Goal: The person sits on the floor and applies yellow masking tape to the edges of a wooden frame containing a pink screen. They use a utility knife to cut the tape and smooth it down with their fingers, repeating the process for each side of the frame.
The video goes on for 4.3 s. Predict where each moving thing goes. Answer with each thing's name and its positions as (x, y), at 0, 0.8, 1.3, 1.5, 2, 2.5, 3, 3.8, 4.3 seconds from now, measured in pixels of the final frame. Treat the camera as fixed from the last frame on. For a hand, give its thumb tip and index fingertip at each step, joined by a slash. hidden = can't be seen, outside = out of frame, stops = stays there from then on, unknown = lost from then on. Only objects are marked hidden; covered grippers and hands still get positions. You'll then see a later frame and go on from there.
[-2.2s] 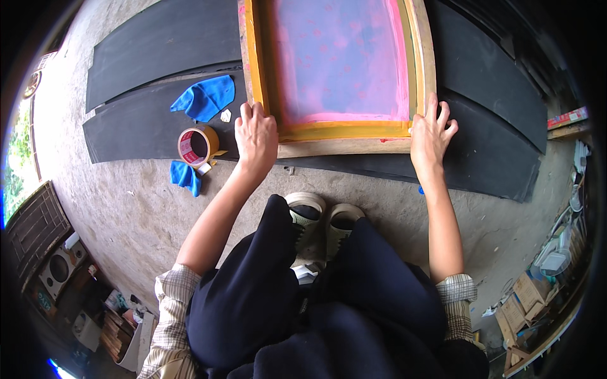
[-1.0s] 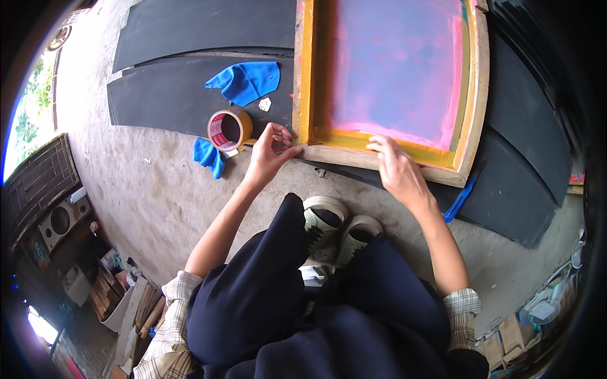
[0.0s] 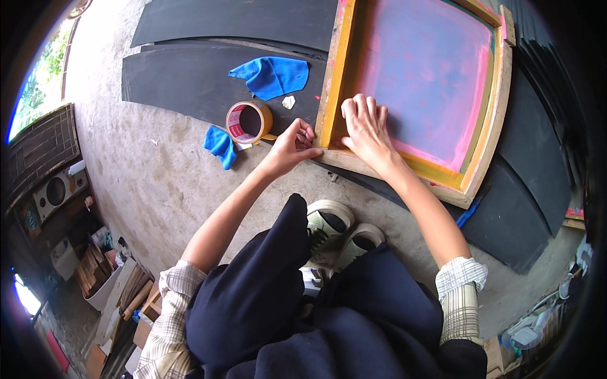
left hand: (321, 152)/(311, 137) (321, 152)/(310, 138) (315, 175)/(350, 149) (325, 156)/(361, 153) (347, 155)/(380, 157) (405, 174)/(438, 178) (422, 174)/(448, 180) (422, 174)/(447, 181) (427, 176)/(448, 177)
right hand: (347, 137)/(347, 107) (353, 135)/(365, 106) (452, 153)/(465, 149) (477, 167)/(491, 164) (478, 164)/(495, 163) (474, 163)/(492, 162) (480, 169)/(493, 163) stops

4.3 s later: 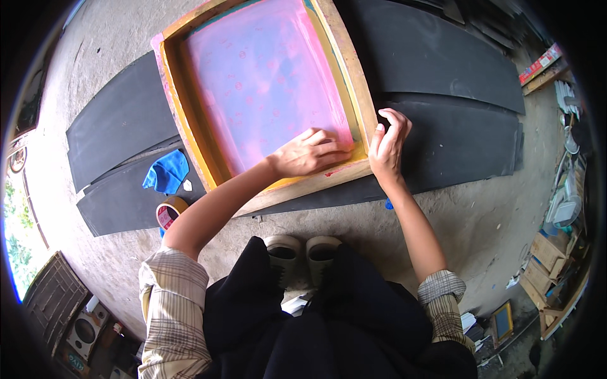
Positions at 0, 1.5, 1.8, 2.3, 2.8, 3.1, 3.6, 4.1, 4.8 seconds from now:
left hand: (332, 167)/(351, 154) (303, 171)/(326, 163) (303, 179)/(327, 163) (324, 166)/(347, 149) (322, 182)/(332, 157) (358, 182)/(354, 146) (331, 162)/(358, 157) (343, 186)/(352, 145) (241, 213)/(242, 187)

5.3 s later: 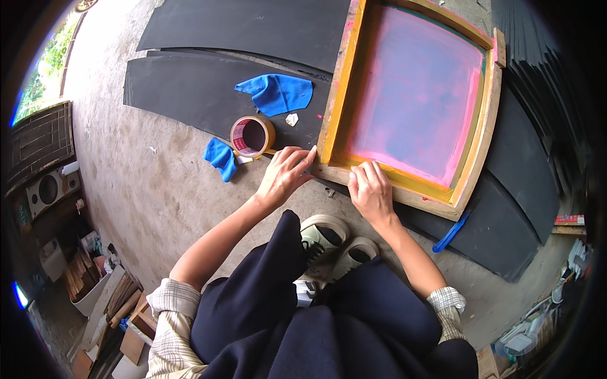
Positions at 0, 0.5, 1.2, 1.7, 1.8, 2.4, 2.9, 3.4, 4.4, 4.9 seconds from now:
roll of yellow tape: (252, 135) (252, 135) (252, 135) (252, 135) (252, 135) (300, 158) (365, 194) (318, 157) (329, 156) (328, 157)
left hand: (309, 179)/(316, 149) (310, 171)/(320, 142) (319, 163)/(319, 148) (286, 169)/(283, 156) (273, 158)/(266, 144) (321, 180)/(311, 161) (375, 201)/(352, 179) (339, 167)/(320, 156) (349, 164)/(333, 150) (350, 164)/(325, 152)
right hand: (352, 175)/(356, 173) (330, 175)/(337, 159) (343, 134)/(357, 130) (333, 146)/(356, 135) (336, 142)/(350, 135) (326, 178)/(346, 156) (432, 194)/(433, 193) (443, 203)/(438, 205) (448, 196)/(444, 202) (448, 194)/(434, 216)

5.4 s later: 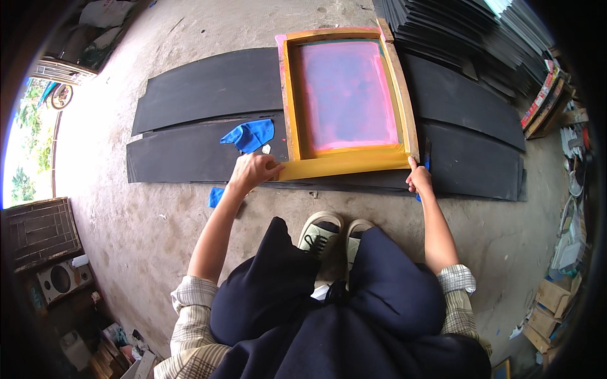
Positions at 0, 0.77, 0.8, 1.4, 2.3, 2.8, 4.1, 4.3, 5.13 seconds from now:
roll of yellow tape: (263, 169) (259, 169) (259, 169) (259, 169) (259, 169) (259, 169) (262, 166) (268, 165) (227, 160)
blue utility knife: (427, 164) (427, 164) (427, 164) (424, 166) (326, 181) (307, 196) (321, 180) (324, 157) (262, 161)
cut strip of yellow tape: hidden hidden hidden hidden hidden hidden (355, 165) (355, 165) (339, 165)
left hand: (281, 165)/(268, 165) (290, 172)/(297, 161) (289, 174)/(300, 163) (286, 192)/(295, 164) (295, 174)/(303, 156) (292, 177)/(301, 159) (285, 178)/(288, 158) (287, 181)/(288, 161) (266, 182)/(264, 176)
right hand: (409, 154)/(409, 182) (410, 154)/(413, 180) (409, 153)/(412, 180) (419, 166)/(429, 166) (321, 173)/(329, 166) (305, 194)/(315, 185) (319, 181)/(330, 169) (325, 162)/(334, 148) (312, 163)/(309, 158)

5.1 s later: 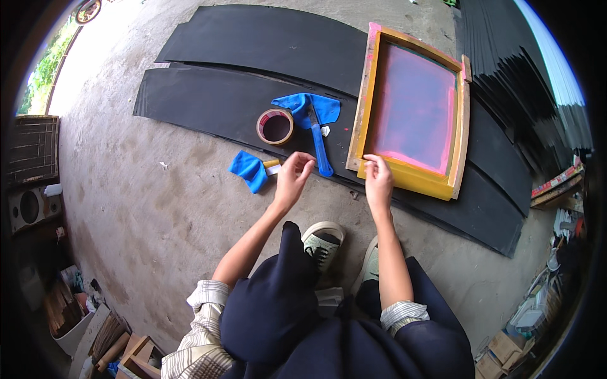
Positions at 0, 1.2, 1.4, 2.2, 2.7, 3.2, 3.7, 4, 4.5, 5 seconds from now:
cut strip of yellow tape: (408, 180) (434, 182) (440, 182) (528, 241) (501, 217) (446, 146) (444, 140) (451, 154) (442, 156) (423, 156)
left hand: (311, 165)/(310, 158) (403, 174)/(409, 173) (379, 162)/(385, 162) (377, 150)/(385, 151) (370, 129)/(371, 129) (364, 120)/(359, 118) (359, 118)/(358, 117) (363, 124)/(360, 122) (359, 123)/(354, 127) (364, 141)/(355, 142)
right hand: (366, 163)/(364, 156) (450, 183)/(447, 175) (466, 171)/(464, 168) unknown

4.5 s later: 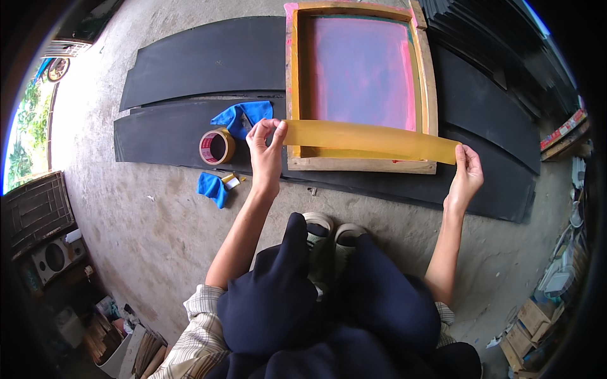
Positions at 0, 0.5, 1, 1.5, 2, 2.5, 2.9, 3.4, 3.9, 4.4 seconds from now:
cut strip of yellow tape: (372, 139) (367, 144) (364, 153) stops
left hand: (281, 124)/(281, 128) (303, 136)/(294, 140) (301, 150)/(295, 147) (302, 155)/(298, 150) (300, 157)/(300, 153) (298, 158)/(299, 154) (299, 158)/(297, 154) (299, 157)/(298, 151) (298, 149)/(299, 139) (326, 178)/(335, 134)
right hand: (460, 146)/(458, 145) (435, 144)/(438, 145) (428, 154)/(430, 153) (424, 156)/(428, 155) (428, 156)/(425, 157) (427, 156)/(425, 159) (429, 158)/(427, 159) (427, 159)/(424, 160) (426, 159)/(424, 156) (348, 176)/(346, 147)

